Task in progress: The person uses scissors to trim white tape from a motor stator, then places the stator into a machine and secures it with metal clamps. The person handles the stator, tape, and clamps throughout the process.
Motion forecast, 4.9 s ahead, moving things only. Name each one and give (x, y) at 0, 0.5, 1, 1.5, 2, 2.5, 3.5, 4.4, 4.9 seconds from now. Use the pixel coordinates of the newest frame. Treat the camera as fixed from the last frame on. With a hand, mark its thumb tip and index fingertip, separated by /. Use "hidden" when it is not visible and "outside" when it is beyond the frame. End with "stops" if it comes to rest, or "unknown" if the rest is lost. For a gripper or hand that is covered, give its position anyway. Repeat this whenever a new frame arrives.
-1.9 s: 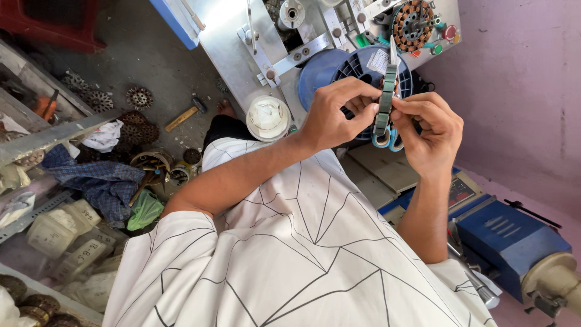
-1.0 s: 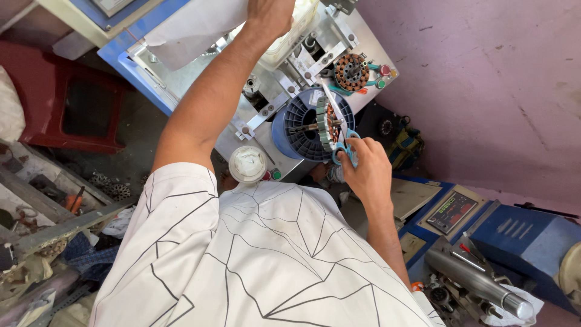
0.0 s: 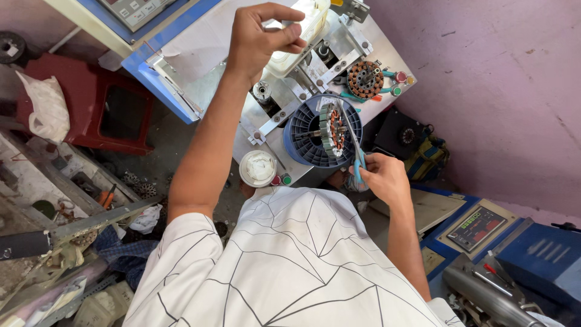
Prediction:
blue-handled scissors: (356, 148) (347, 148) (342, 149) (343, 150) (354, 147) (350, 121) stops
small white insulation strip: (285, 29) (312, 79) (320, 83) (326, 88) (326, 98) (341, 122) (346, 149) (337, 120) (335, 131)
left hand: (300, 27)/(299, 15) (319, 80)/(318, 71) (322, 85)/(321, 78) (325, 88)/(324, 81) (331, 98)/(330, 90) (334, 122)/(341, 122) (341, 154)/(340, 149) (342, 160)/(335, 105) (345, 157)/(332, 109)
right hand: (355, 170)/(360, 164) (336, 188)/(336, 167) (334, 180)/(335, 165) (335, 181)/(336, 167) (347, 172)/(353, 161) (353, 146)/(357, 135) (349, 154)/(352, 154) (339, 124)/(339, 116) (338, 135)/(335, 127)

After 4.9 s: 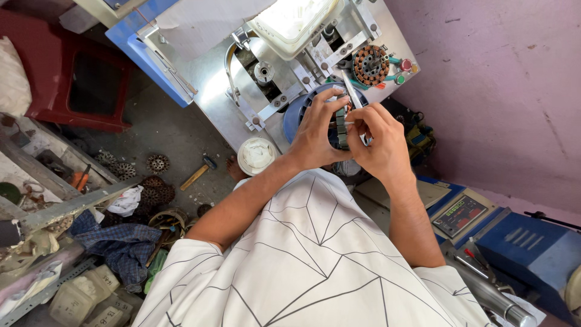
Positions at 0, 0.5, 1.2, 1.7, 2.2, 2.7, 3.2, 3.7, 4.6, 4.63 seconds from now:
blue-handled scissors: (360, 109) (360, 109) (360, 109) (360, 109) (368, 110) (369, 116) (384, 122) (366, 135) (344, 138) (344, 138)
small white insulation strip: hidden hidden hidden hidden hidden hidden outside (344, 84) (325, 77) (325, 77)
left hand: (354, 149)/(347, 98) (340, 133)/(337, 120) (337, 127)/(337, 120) (313, 21)/(318, 13) outside/(310, 1) (299, 21)/(312, 14) (319, 0)/outside (340, 90)/(340, 68) (330, 79)/(328, 68) (331, 79)/(328, 68)
right hand: (351, 127)/(350, 119) (360, 123)/(360, 116) (351, 125)/(351, 120) (371, 126)/(376, 117) (375, 137)/(385, 125) (367, 141)/(382, 128) (374, 154)/(381, 145) (360, 180)/(348, 158) (334, 175)/(338, 165) (334, 175)/(338, 164)

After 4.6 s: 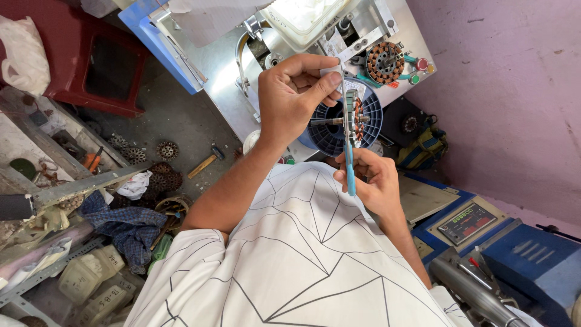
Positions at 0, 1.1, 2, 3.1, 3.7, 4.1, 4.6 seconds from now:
blue-handled scissors: (348, 136) (377, 116) (369, 106) stops
small white insulation strip: (331, 73) (343, 80) (368, 139) (372, 116) (361, 114) stops
left hand: (337, 75)/(335, 64) (348, 89)/(348, 75) (365, 140)/(363, 134) (360, 144)/(364, 99) (363, 154)/(363, 91) (361, 150)/(362, 89) (349, 133)/(345, 110)
right hand: (335, 174)/(340, 163) (367, 150)/(382, 141) (373, 143)/(378, 137) (374, 125)/(377, 112) (367, 121)/(362, 113) (368, 117)/(367, 109) (361, 122)/(368, 104)

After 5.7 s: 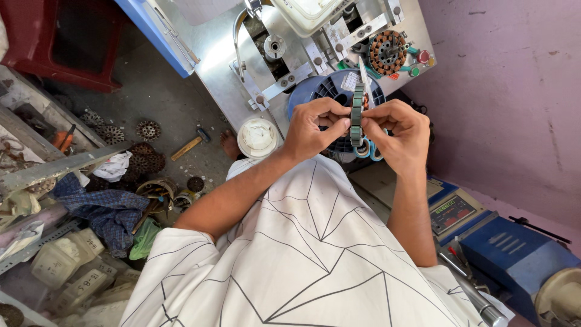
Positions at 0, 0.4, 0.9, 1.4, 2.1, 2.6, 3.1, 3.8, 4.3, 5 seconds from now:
blue-handled scissors: (370, 102) (370, 102) (373, 111) (372, 123) (386, 148) (366, 143) (348, 143) (351, 144) (358, 145) (375, 106)
small white insulation strip: hidden hidden hidden hidden (347, 72) (332, 58) (348, 72) (350, 74) (355, 80) (364, 137)
left hand: (346, 121)/(348, 115) (334, 75)/(339, 66) outside outside (355, 73)/(344, 61) (332, 62)/(331, 46) (352, 74)/(353, 60) (352, 76)/(351, 64) (356, 83)/(356, 71) (354, 130)/(368, 126)
right hand: (365, 120)/(366, 114) (373, 123)/(375, 118) (364, 144)/(383, 128) (370, 152)/(380, 143) (366, 196)/(365, 166) (346, 184)/(352, 169) (332, 178)/(340, 166) (335, 179)/(342, 171) (347, 180)/(353, 170) (366, 144)/(376, 135)

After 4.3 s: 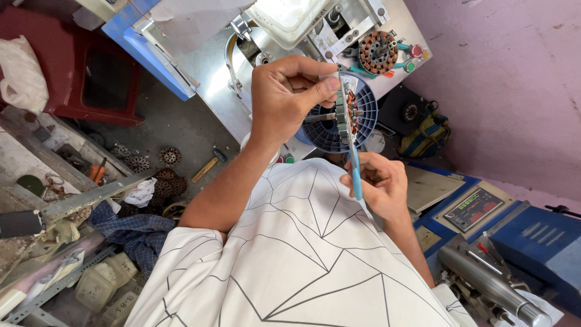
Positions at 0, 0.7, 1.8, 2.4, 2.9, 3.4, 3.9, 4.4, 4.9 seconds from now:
blue-handled scissors: (350, 141) (363, 102) stops
small white insulation strip: (332, 78) (352, 132) (352, 141) (351, 108) (350, 110) (350, 109) (348, 110) (394, 92) (444, 73)
left hand: (334, 80)/(333, 69) (342, 126)/(354, 121) (347, 147)/(346, 144) (358, 150)/(348, 85) (358, 150)/(346, 83) (333, 115)/(333, 106) (332, 116)/(332, 109) (336, 112)/(333, 110) (333, 113)/(336, 106)
right hand: (343, 177)/(348, 166) (355, 139)/(362, 128) (354, 144)/(356, 132) (356, 113)/(354, 105) (351, 115)/(350, 103) (352, 112)/(353, 106) stops

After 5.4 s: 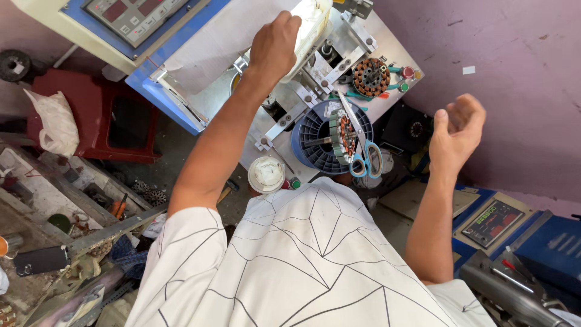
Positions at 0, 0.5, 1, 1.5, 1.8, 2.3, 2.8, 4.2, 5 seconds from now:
blue-handled scissors: (360, 136) (355, 133) (363, 147) (367, 160) (356, 160) (359, 162) (365, 153) (358, 120) (358, 120)
small white insulation strip: hidden hidden (296, 26) (346, 90) (347, 99) (349, 100) (348, 103) (344, 151) (346, 130)
left hand: (286, 40)/(294, 30) (273, 32)/(274, 37) (290, 22)/(287, 12) (348, 93)/(347, 80) (352, 100)/(353, 89) (354, 102)/(355, 90) (351, 107)/(351, 95) (338, 159)/(338, 151) (352, 164)/(334, 105)
right hand: (436, 110)/(456, 98) (356, 159)/(367, 143) (357, 171)/(369, 166) (352, 198)/(353, 177) (341, 196)/(344, 180) (344, 197)/(348, 183) (355, 179)/(366, 172) (347, 159)/(347, 153) (348, 134)/(348, 124)

